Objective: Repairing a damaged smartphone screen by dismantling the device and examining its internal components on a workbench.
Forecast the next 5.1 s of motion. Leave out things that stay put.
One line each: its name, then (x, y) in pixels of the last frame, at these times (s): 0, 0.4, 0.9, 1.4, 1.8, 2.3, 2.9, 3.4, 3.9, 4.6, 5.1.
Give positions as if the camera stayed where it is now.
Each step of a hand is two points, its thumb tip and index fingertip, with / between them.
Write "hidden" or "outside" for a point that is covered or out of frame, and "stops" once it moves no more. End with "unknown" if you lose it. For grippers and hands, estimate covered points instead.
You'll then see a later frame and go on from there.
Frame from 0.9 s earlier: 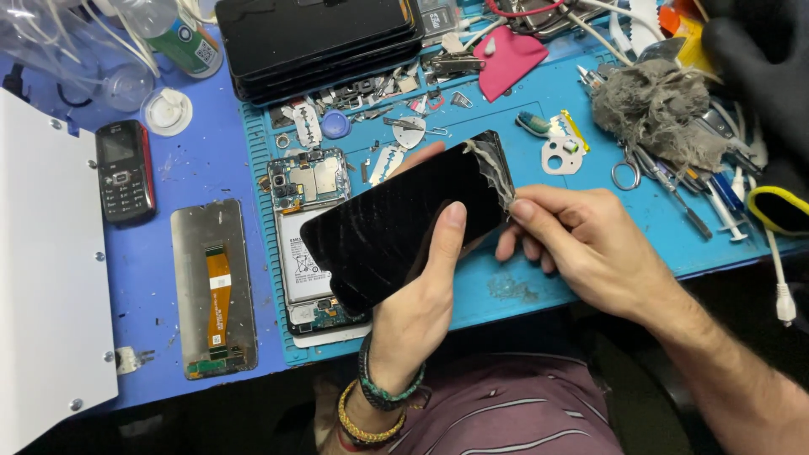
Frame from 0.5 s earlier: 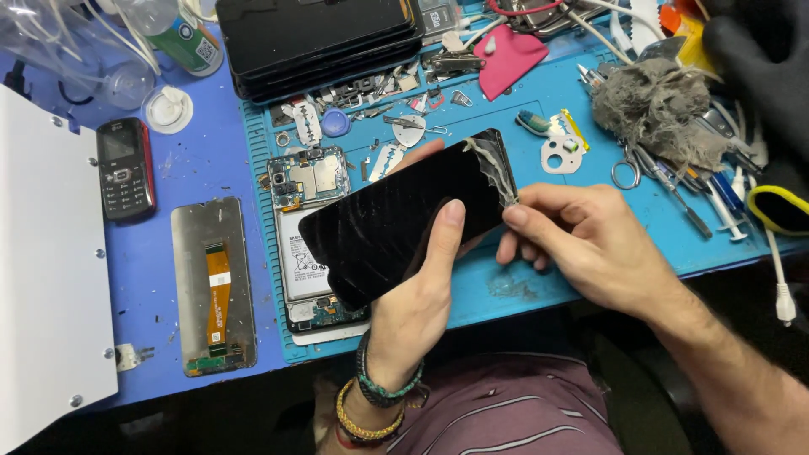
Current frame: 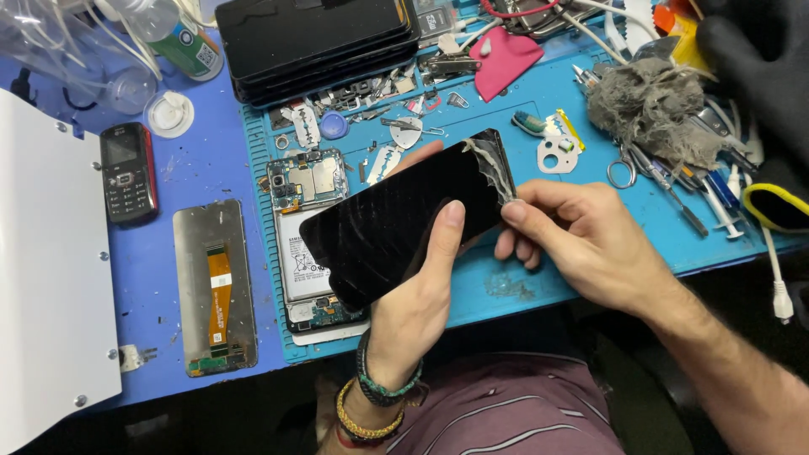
left hand: (457, 208)/(444, 160) (457, 210)/(444, 161) (447, 211)/(428, 152) (446, 210)/(427, 154) (455, 214)/(439, 157) (456, 213)/(440, 162) (459, 216)/(446, 172) (465, 218)/(455, 167) (461, 215)/(449, 164) (459, 215)/(447, 169) (448, 212)/(434, 164)
right hand: (512, 215)/(503, 237) (516, 220)/(503, 230) (550, 206)/(497, 218) (539, 201)/(494, 215) (519, 210)/(502, 235) (513, 215)/(502, 226) (514, 208)/(499, 226) (513, 209)/(507, 229) (507, 215)/(506, 225) (513, 207)/(502, 225) (519, 214)/(516, 196)

